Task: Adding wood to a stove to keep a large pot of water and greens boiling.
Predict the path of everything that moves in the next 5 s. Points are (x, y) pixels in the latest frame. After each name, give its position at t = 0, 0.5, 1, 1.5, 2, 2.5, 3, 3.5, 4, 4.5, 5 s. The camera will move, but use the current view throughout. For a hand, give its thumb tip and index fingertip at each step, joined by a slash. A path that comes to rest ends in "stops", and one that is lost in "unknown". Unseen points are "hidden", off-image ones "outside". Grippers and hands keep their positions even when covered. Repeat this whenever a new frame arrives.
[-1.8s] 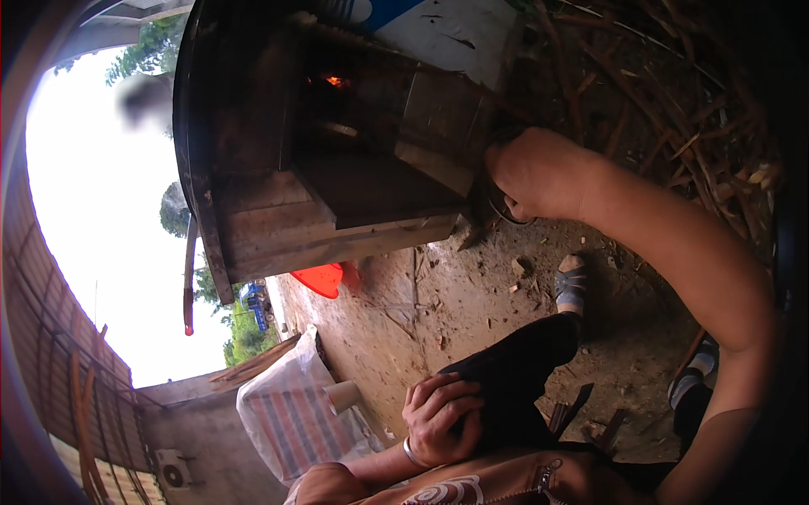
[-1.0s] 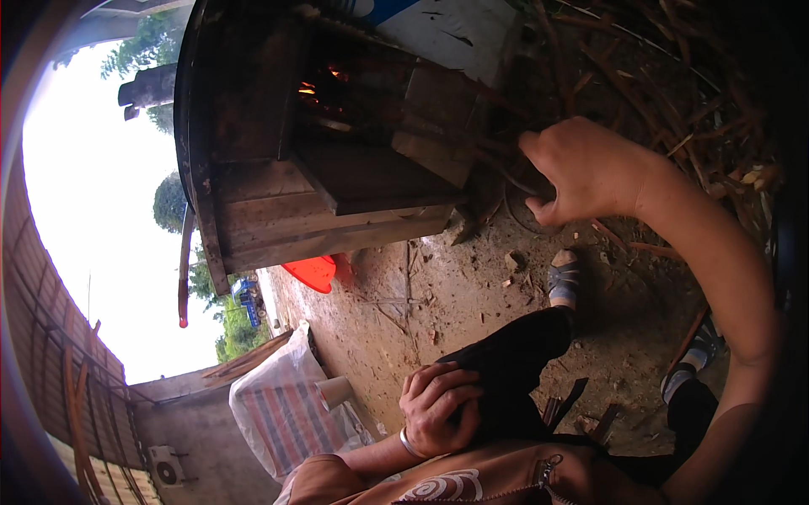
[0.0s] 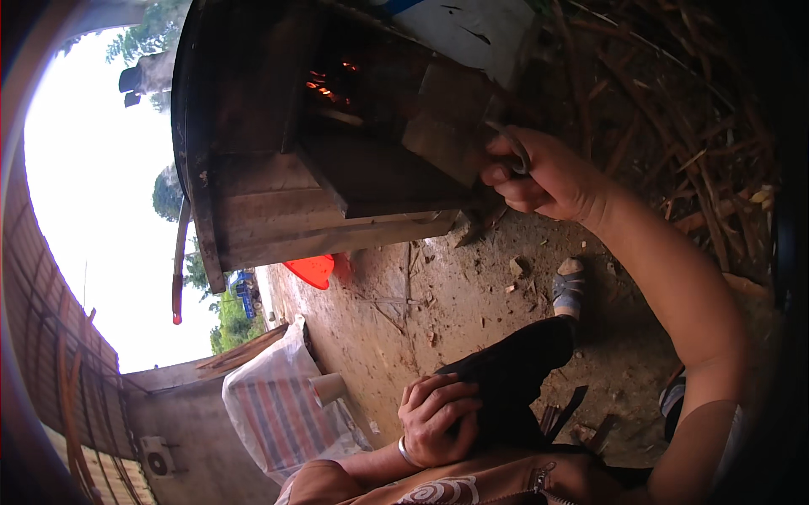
long metal fire tongs: (449, 124) (424, 147) (437, 154) (477, 181) (427, 129) (410, 136) (434, 143) (452, 136) (417, 103) (429, 120) (421, 132)
left hand: (468, 408)/(475, 401) (466, 408)/(471, 402) (468, 411)/(473, 405) (465, 415)/(471, 409) (459, 412)/(464, 406) (457, 411)/(461, 405) (462, 412)/(467, 404) (462, 411)/(466, 404) (455, 410)/(458, 402) stops
right hand: (493, 141)/(481, 167) (450, 175)/(452, 192) (488, 194)/(478, 208) (521, 237)/(510, 245) (458, 157)/(462, 181) (444, 171)/(455, 194) (478, 183)/(471, 196) (475, 167)/(456, 192) (429, 121)/(423, 139) (452, 132)/(434, 152) (442, 143)/(449, 170)

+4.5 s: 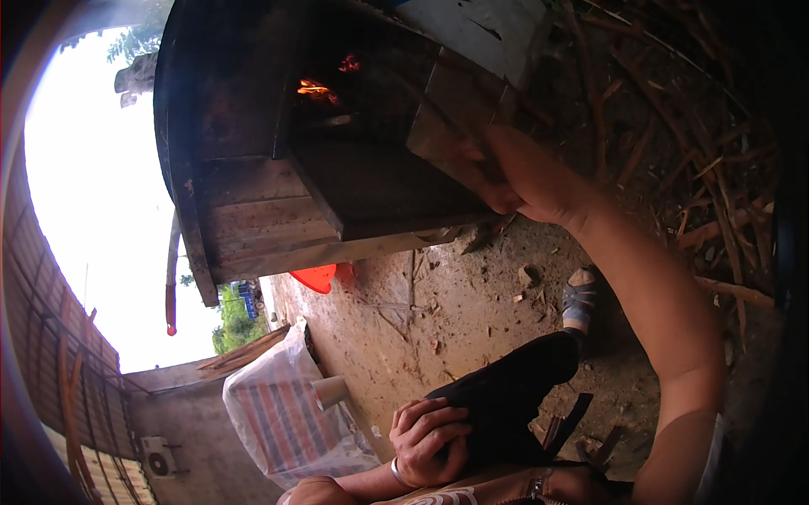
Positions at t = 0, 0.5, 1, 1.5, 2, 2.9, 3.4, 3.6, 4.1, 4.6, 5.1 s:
long metal fire tongs: (445, 121) (435, 134) (481, 208) (608, 358) (616, 165) (725, 400) (716, 363) (688, 424) (660, 461) (629, 409) (673, 366)
bundle of thin wood strips: (702, 170) (702, 170) (702, 170) (702, 170) (702, 170) (702, 170) (702, 170) (702, 170) (702, 170) (684, 258) (634, 269)
left hand: (460, 433)/(466, 427) (465, 434)/(471, 427) (455, 432)/(461, 428) (445, 420)/(448, 419) (455, 432)/(459, 430) (462, 413)/(464, 410) (454, 410)/(457, 406) (461, 410)/(465, 406) (462, 411)/(464, 407) (445, 402)/(448, 398) (446, 404)/(449, 400)
right hand: (472, 135)/(450, 157) (460, 148)/(467, 178) (504, 259)/(512, 264) (606, 436)/(607, 421) (616, 211)/(642, 214) unknown

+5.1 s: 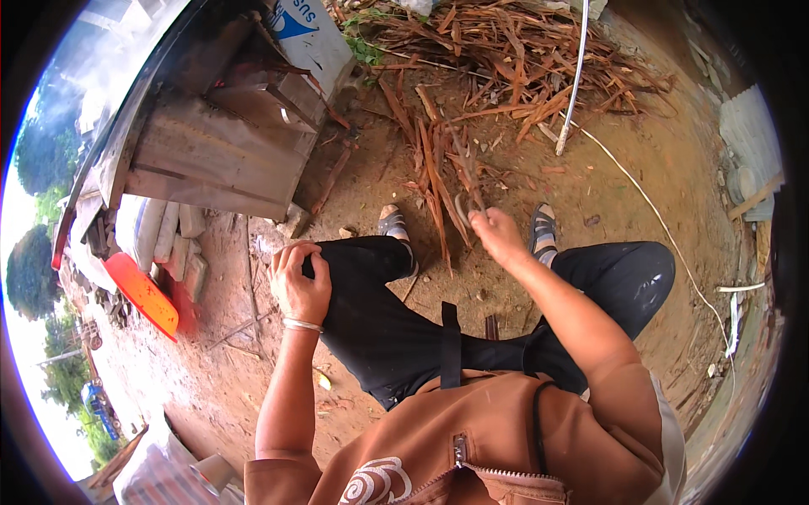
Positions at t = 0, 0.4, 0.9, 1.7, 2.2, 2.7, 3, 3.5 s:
long metal fire tongs: (468, 183) (473, 149) (447, 211) (445, 229) (439, 215) (482, 211) (497, 169) (497, 195)
left hand: (315, 255)/(316, 250) (318, 254)/(319, 249) (321, 250)/(322, 245) (313, 256)/(314, 252) (310, 261)/(311, 257) (325, 256)/(323, 251) (340, 259)/(339, 252) (338, 254)/(342, 246)
right hand: (471, 211)/(482, 230) (474, 174)/(488, 190) (466, 239)/(475, 254) (464, 269)/(476, 276) (460, 232)/(453, 246) (520, 231)/(515, 249) (533, 202)/(539, 221) (542, 240)/(545, 241)

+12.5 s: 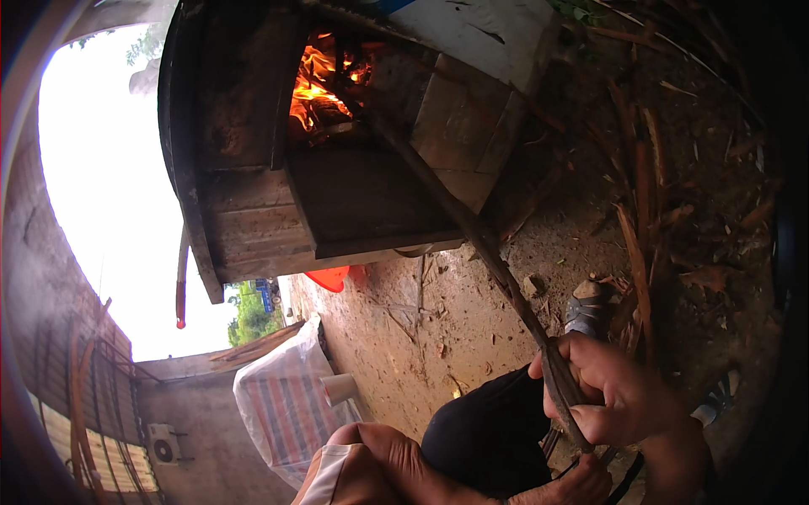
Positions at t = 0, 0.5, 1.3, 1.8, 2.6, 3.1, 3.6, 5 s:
long metal fire tongs: (474, 234) (490, 285) (628, 452) (633, 388) (638, 453) outside outside outside
bundle of thin wood strips: (638, 215) (638, 215) (638, 215) (638, 215) (663, 252) (677, 260) (619, 220) (494, 136)
left hand: outside/(604, 479) (566, 501)/(571, 485) (556, 434)/(564, 421) (561, 425)/(569, 411) (570, 393)/(577, 372) (600, 441)/(613, 364) (610, 413)/(598, 340) (583, 185)/(558, 166)
right hand: (575, 421)/(537, 373) (562, 457)/(543, 408) outside (600, 446)/(644, 430) outside unknown

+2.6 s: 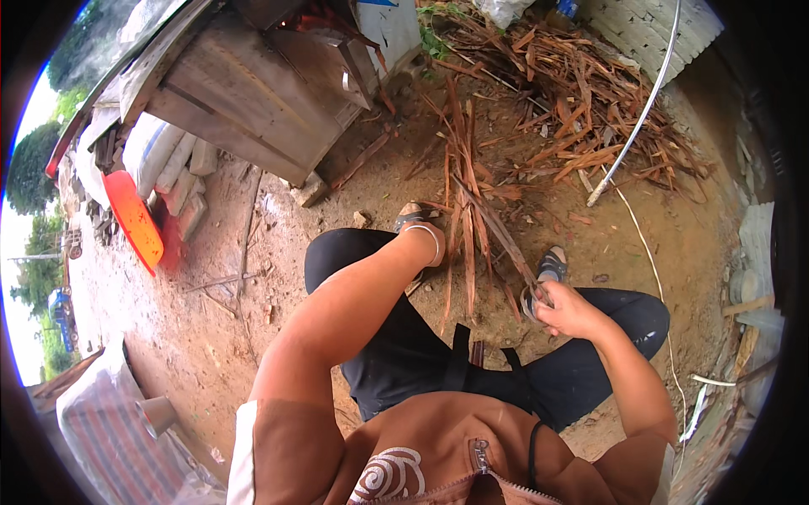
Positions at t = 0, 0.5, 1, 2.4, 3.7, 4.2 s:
long metal fire tongs: (512, 252) (549, 280) (564, 247) (490, 68) (366, 39) (306, 23)
bundle of thin wood strips: (465, 189) (479, 176) (438, 137) (373, 78) (333, 47) (301, 38)
left hand: (426, 257)/(423, 250) (473, 274)/(452, 230) (473, 210)/(438, 198) (424, 99)/(406, 98) (405, 256)/(400, 215) (400, 255)/(391, 218)
right hand: (535, 307)/(541, 306) (583, 370)/(586, 360) (615, 340)/(605, 329) (540, 116)/(539, 129) (380, 51)/(395, 71) (305, 27)/(310, 41)

